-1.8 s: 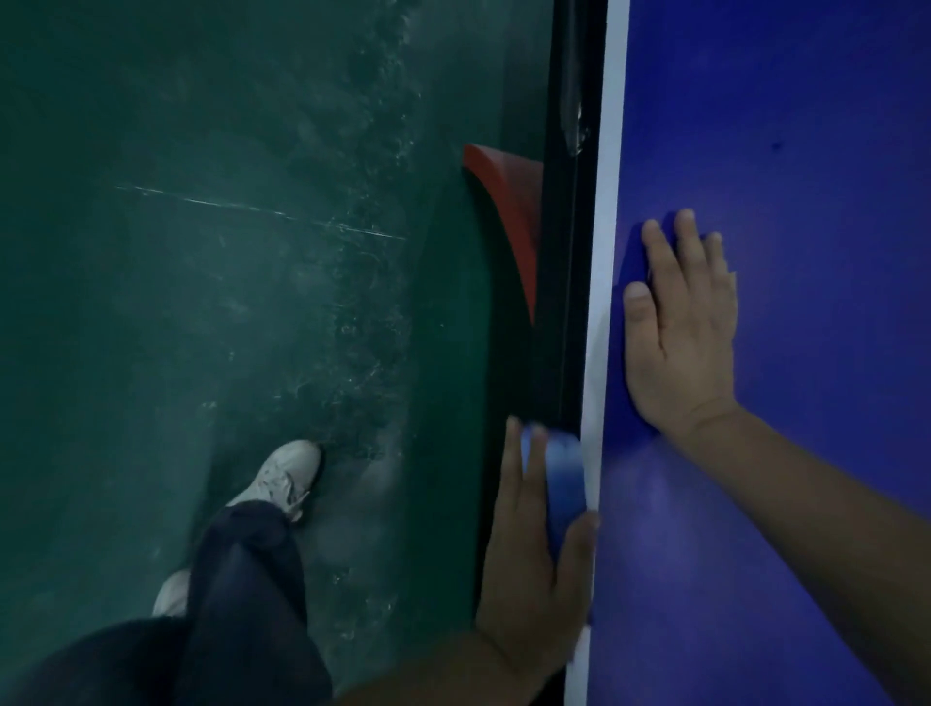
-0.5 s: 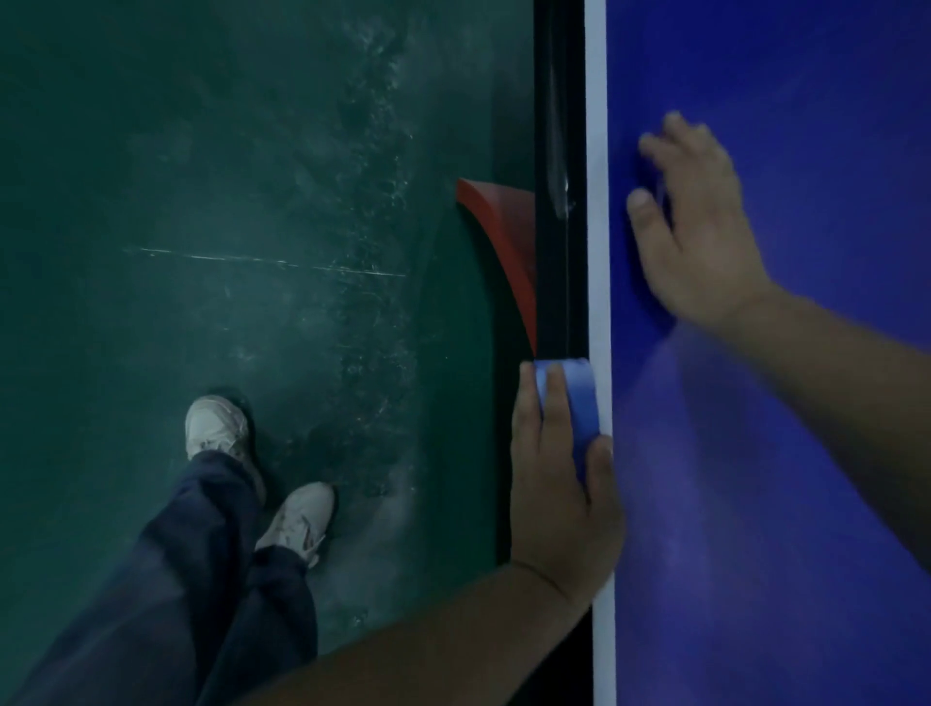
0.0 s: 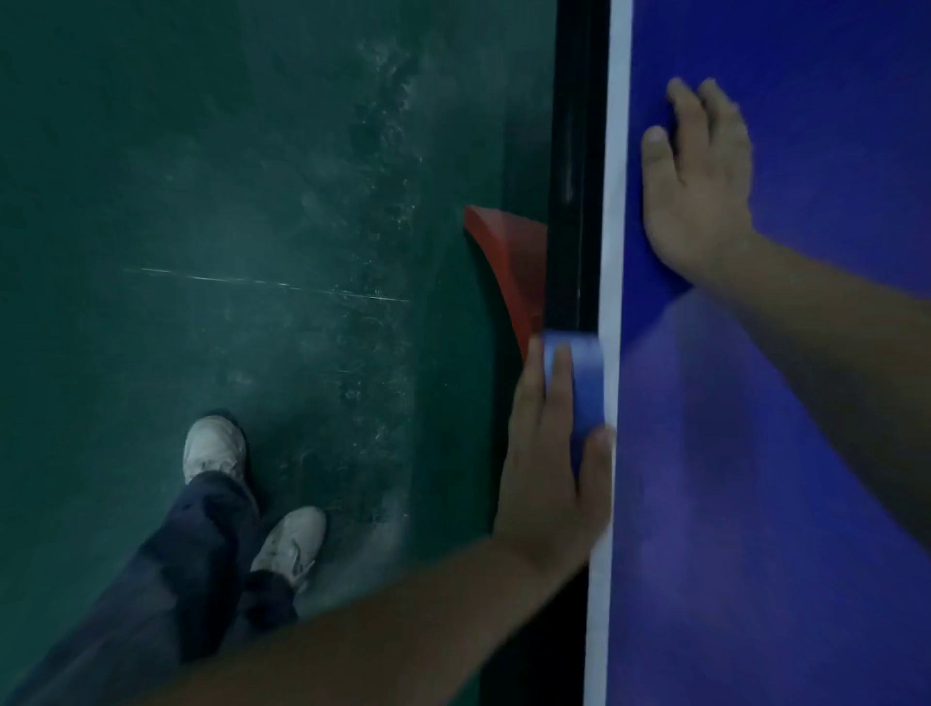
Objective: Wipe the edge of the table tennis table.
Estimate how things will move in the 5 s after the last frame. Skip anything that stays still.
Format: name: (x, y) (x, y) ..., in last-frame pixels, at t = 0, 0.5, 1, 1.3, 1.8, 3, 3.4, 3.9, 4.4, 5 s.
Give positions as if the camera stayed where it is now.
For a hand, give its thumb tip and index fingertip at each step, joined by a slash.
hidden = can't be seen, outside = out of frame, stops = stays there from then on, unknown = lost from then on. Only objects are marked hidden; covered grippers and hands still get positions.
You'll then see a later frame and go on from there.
folded blue cloth: (576, 400) (579, 147) (579, 84) (575, 257) (582, 253) (594, 46) outside outside outside outside
left hand: (608, 419)/(563, 341) (589, 166)/(561, 125) (556, 86)/(544, 85) (616, 257)/(569, 212) (615, 260)/(563, 210) (627, 70)/outside outside outside outside outside
right hand: (662, 133)/(673, 99) (665, 124)/(689, 80) (665, 128)/(688, 82) (664, 131)/(687, 87) (664, 133)/(683, 89) outside outside outside outside outside

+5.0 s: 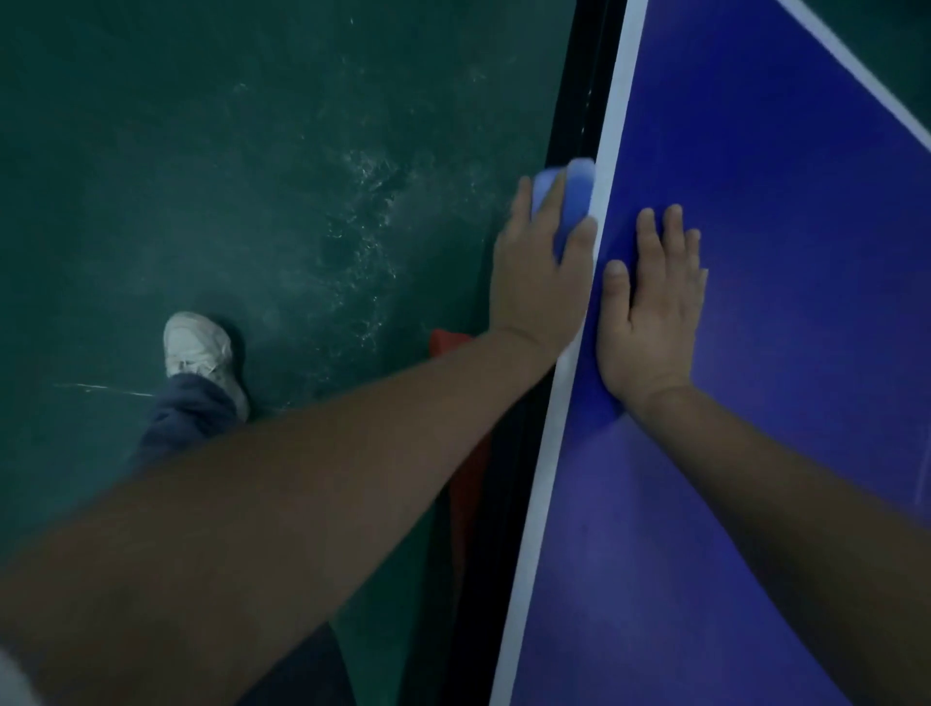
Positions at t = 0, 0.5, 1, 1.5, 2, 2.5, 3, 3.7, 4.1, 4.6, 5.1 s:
folded blue cloth: (564, 211) (585, 133) (569, 185) (568, 183) (580, 117) (597, 13) (588, 25) outside outside outside outside
left hand: (580, 214)/(555, 174) (603, 144)/(563, 90) (595, 191)/(573, 137) (593, 170)/(555, 159) (609, 106)/(572, 101) (611, 7)/outside (600, 11)/(589, 1) outside outside outside outside
right hand: (622, 262)/(653, 213) (636, 185)/(653, 162) (665, 26)/outside (667, 28)/outside outside outside outside outside outside outside outside

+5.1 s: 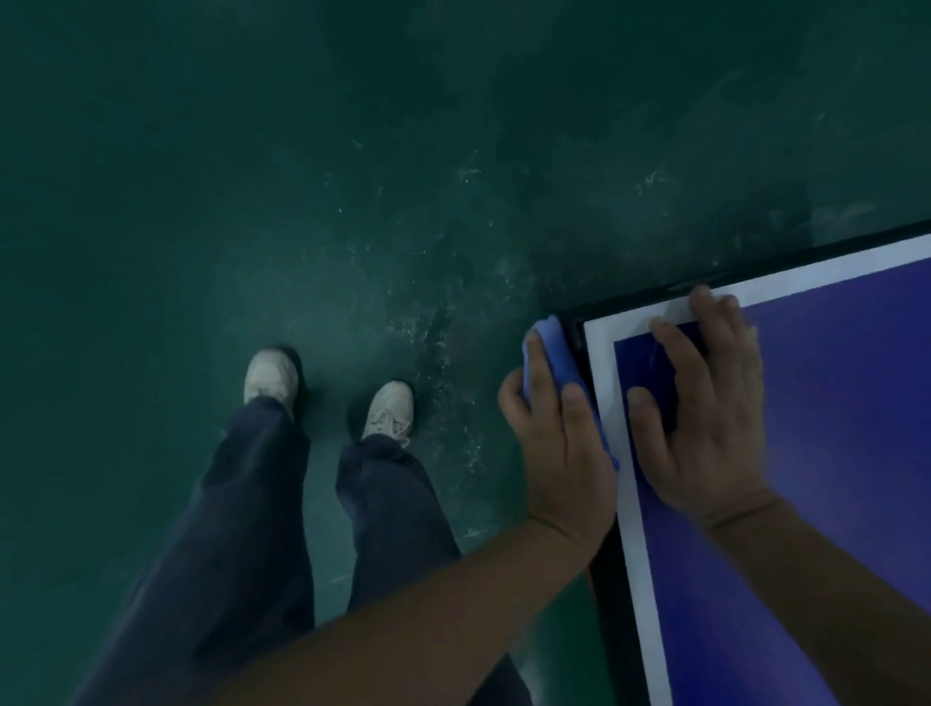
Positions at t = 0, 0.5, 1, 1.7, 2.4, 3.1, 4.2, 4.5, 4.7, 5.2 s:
folded blue cloth: (561, 381) (583, 279) (763, 275) (823, 257) (710, 282) (771, 267) outside (870, 239) (926, 231) outside
left hand: (561, 377)/(530, 330) (596, 244)/(606, 207) (791, 266)/(809, 234) (835, 255)/(842, 223) (718, 298)/(749, 253) (761, 294)/(801, 237) outside (871, 265)/(889, 219) outside outside
right hand: (641, 376)/(668, 317) (722, 335)/(779, 318) (846, 298)/(904, 305) (851, 292)/(906, 301) (844, 302)/(899, 310) (842, 300)/(888, 308) outside outside outside outside

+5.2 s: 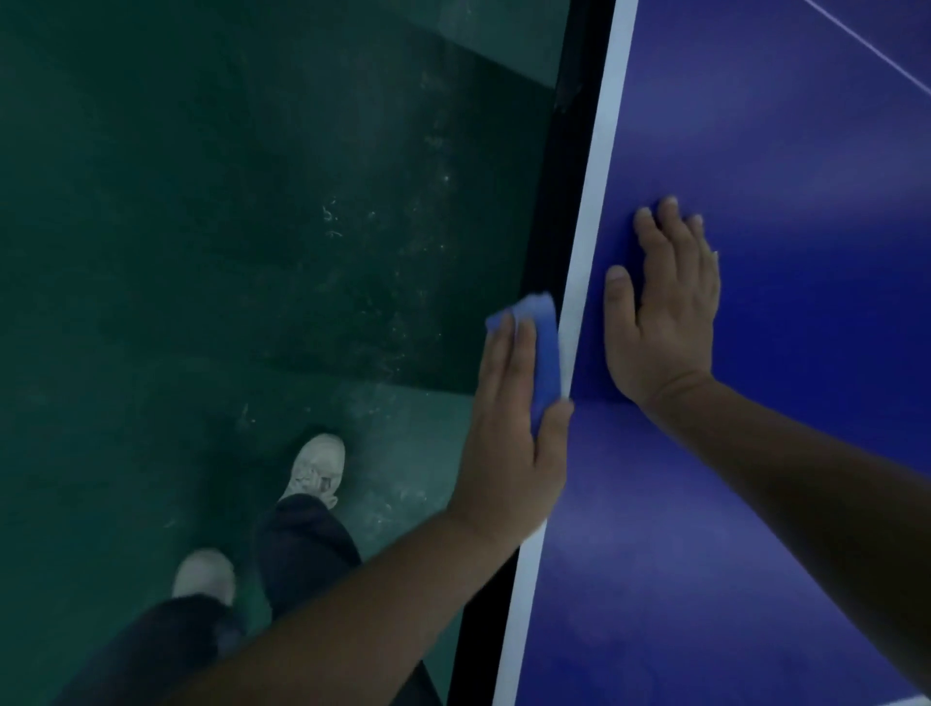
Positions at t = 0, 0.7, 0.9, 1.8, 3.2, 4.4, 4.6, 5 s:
folded blue cloth: (535, 364) (548, 286) (558, 230) outside outside outside outside outside
left hand: (555, 391)/(522, 317) (572, 315)/(540, 233) (592, 254)/(554, 175) outside outside outside outside outside
right hand: (624, 267)/(648, 211) (633, 225)/(646, 200) (642, 56)/(675, 8) (655, 15)/outside (657, 20)/outside outside outside outside

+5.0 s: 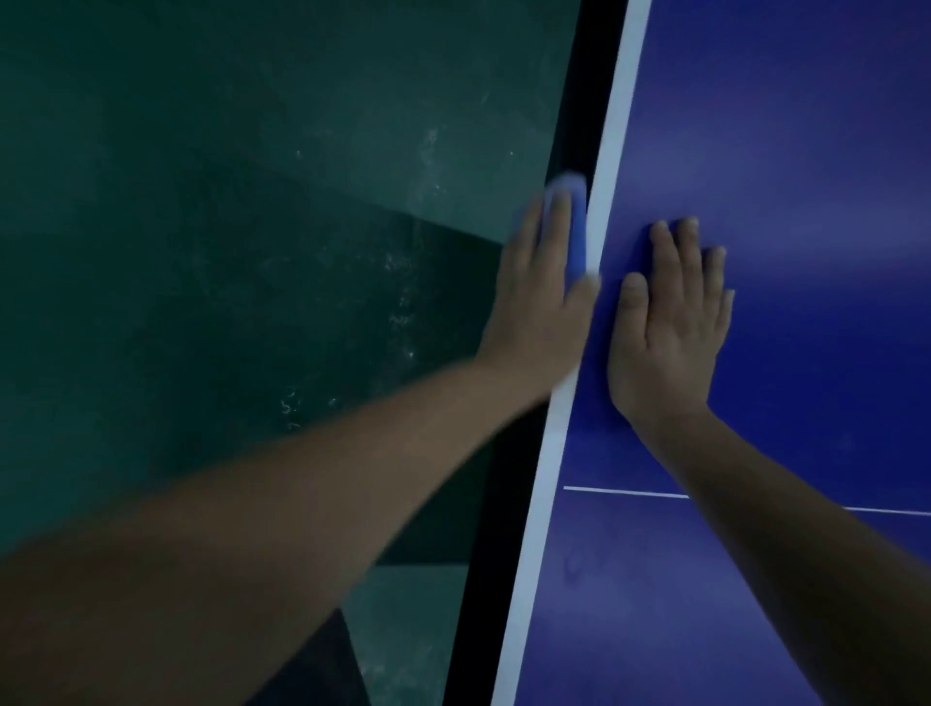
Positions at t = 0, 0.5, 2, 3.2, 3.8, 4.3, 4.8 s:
folded blue cloth: (563, 237) (547, 311) (584, 109) outside outside outside outside
left hand: (583, 263)/(551, 185) (581, 343)/(538, 261) (618, 141)/(577, 68) outside outside outside outside
right hand: (644, 277)/(668, 225) (639, 274)/(665, 224) (670, 186)/(683, 158) outside outside outside outside

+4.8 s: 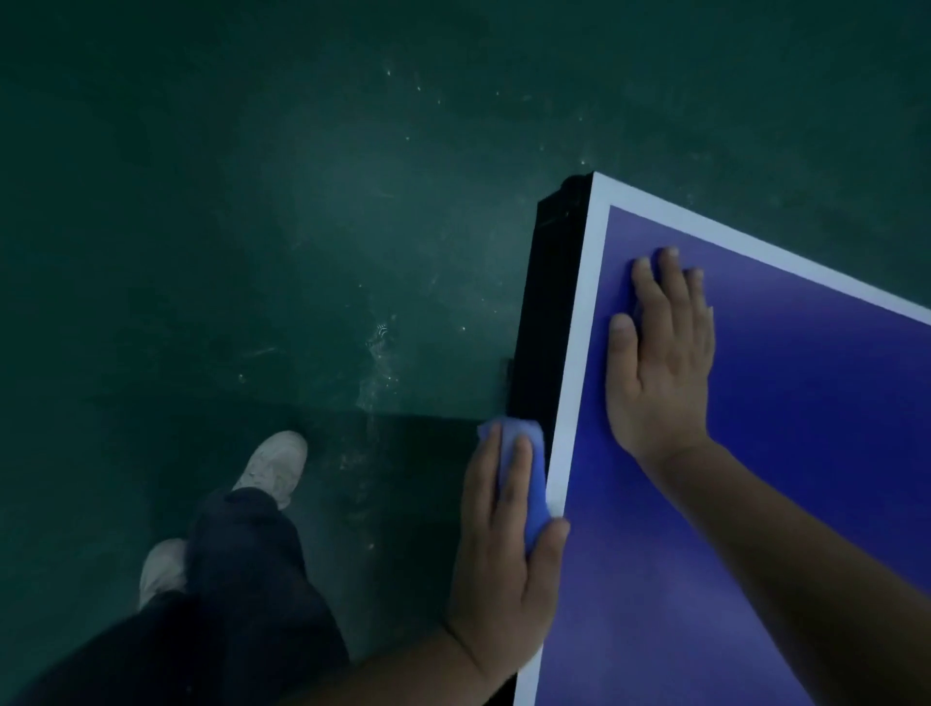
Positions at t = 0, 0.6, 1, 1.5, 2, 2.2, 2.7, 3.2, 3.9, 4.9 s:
folded blue cloth: (522, 480) (556, 260) (503, 271) (568, 203) (603, 155) (633, 190) (688, 151) (728, 223) (689, 216) (849, 290)
left hand: (566, 516)/(530, 435) (556, 273)/(561, 228) (507, 259)/(500, 223) (572, 223)/(563, 165) (625, 128)/(642, 149) (637, 191)/(667, 188) (671, 177)/(737, 151) (739, 230)/(755, 225) (693, 228)/(707, 222) (864, 297)/(853, 284)
right hand: (626, 316)/(645, 262) (628, 316)/(645, 263) (629, 314)/(646, 263) (625, 318)/(649, 266) (709, 249)/(723, 271) (796, 269)/(815, 313) (781, 286)/(810, 316) (786, 282)/(812, 316) (779, 280)/(806, 314) (899, 334)/(910, 358)

